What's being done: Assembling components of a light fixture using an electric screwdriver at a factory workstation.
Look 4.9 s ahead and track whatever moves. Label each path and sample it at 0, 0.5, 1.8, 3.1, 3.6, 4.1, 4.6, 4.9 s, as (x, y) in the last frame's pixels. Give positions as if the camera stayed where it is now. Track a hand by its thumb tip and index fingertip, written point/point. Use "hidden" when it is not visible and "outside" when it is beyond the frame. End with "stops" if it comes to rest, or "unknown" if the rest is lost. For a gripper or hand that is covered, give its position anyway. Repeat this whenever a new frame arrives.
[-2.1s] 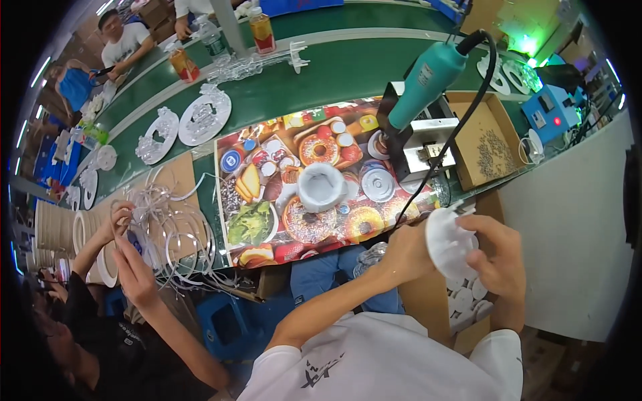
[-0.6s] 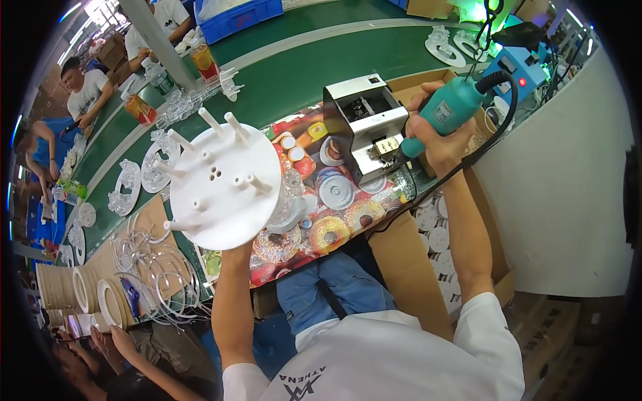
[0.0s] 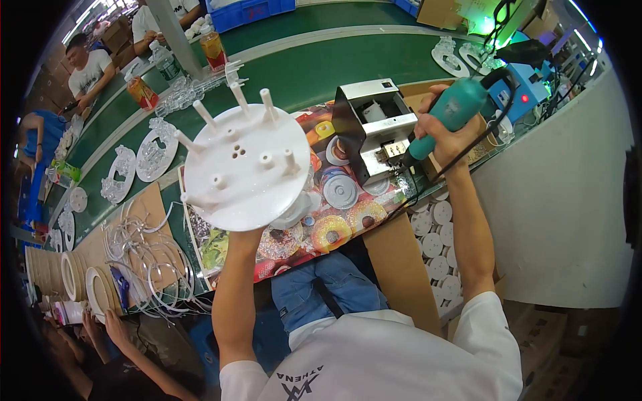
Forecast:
teal electric screwdriver: (450, 113) outside outside (441, 111) (521, 20) outside outside outside
white round base with pegs: (246, 166) (279, 158) (278, 154) (243, 168) (268, 163) (283, 153) (284, 157) (282, 159)
left hand: (296, 172)/(265, 135) (298, 174)/(263, 136) (309, 174)/(262, 126) (261, 176)/(261, 153) (300, 193)/(238, 136) (309, 176)/(269, 133) (309, 180)/(279, 136) (305, 178)/(280, 135)

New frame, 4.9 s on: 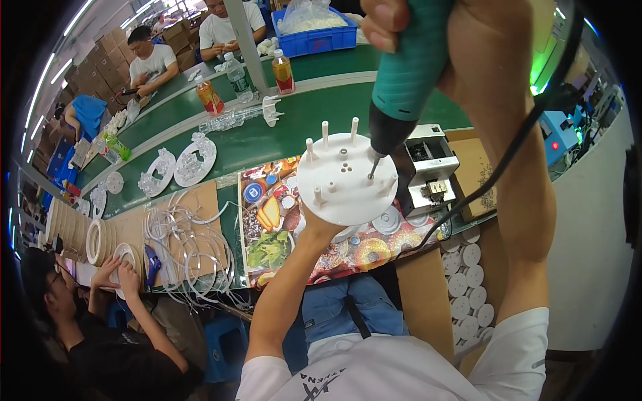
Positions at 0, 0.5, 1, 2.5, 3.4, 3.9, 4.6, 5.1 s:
teal electric screwdriver: (409, 62) (520, 97) (483, 154) (329, 58) (528, 59) (493, 195) (474, 191) (455, 179)
white round base with pegs: (347, 178) (329, 171) (319, 183) (341, 180) (329, 170) (272, 34) (344, 95) (340, 98)
clear plastic lamp column: hidden hidden hidden hidden hidden (312, 119) (287, 111) (287, 117)
left hand: (363, 197)/(349, 159) (344, 194)/(337, 167) (321, 193)/(320, 170) (374, 196)/(369, 159) (369, 177)/(346, 141) (312, 56)/(300, 44) (337, 96)/(333, 91) (355, 122)/(344, 106)
right hand: outside (507, 82)/(504, 47) (460, 155)/(469, 136) outside unknown

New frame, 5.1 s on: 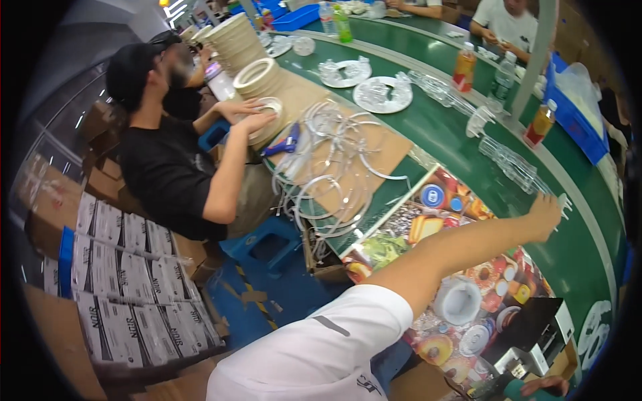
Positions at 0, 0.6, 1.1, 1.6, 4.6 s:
teal electric screwdriver: (530, 392) (536, 386) (556, 358) (552, 367) (552, 367)
white round base with pegs: (562, 209) (549, 208) stops
clear plastic lamp column: (514, 166) (485, 167) stops
left hand: (544, 234)/(551, 210) (489, 308)/(495, 286) (488, 306)/(490, 294) (484, 304)/(484, 293) (518, 233)/(527, 219)
right hand: (543, 379)/(561, 363) (567, 339)/(585, 324) (568, 305)/(576, 290) (564, 310)/(561, 297) (576, 310)/(586, 298)

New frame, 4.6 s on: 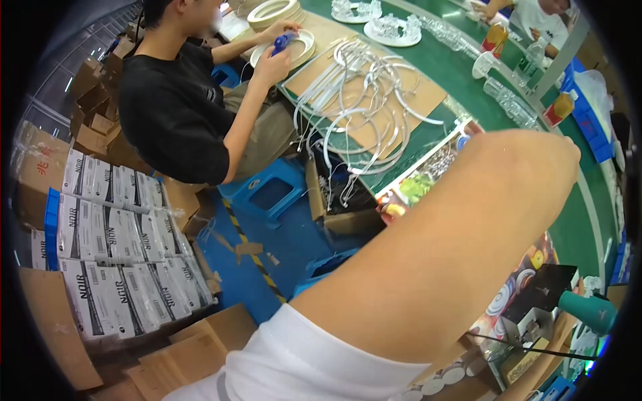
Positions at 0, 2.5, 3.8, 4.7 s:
left hand: (529, 187)/(535, 176) (429, 112)/(422, 99) (433, 114)/(425, 104) (434, 114)/(426, 104)
right hand: (571, 273)/(579, 264) (561, 290)/(564, 272) (556, 281)/(568, 269) (566, 279)/(572, 267)

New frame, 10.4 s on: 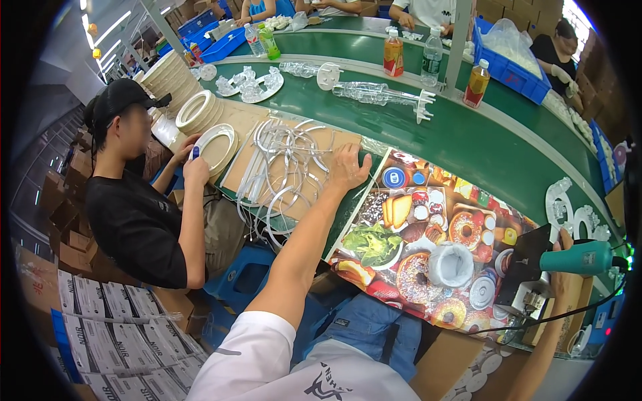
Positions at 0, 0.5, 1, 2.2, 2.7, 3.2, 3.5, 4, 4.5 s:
left hand: (368, 157)/(360, 151) (368, 157)/(361, 151) (368, 156)/(361, 150) (368, 157)/(361, 151) (367, 155)/(360, 150) (362, 156)/(354, 156) (355, 152)/(350, 146) (354, 153)/(349, 146) (360, 156)/(352, 150)
right hand: (560, 246)/(565, 231) (558, 247)/(562, 232) (558, 247)/(563, 233) (559, 246)/(564, 230) (560, 243)/(564, 230) (546, 255)/(556, 244) (547, 246)/(552, 232) (544, 243)/(551, 231) (550, 247)/(556, 232)

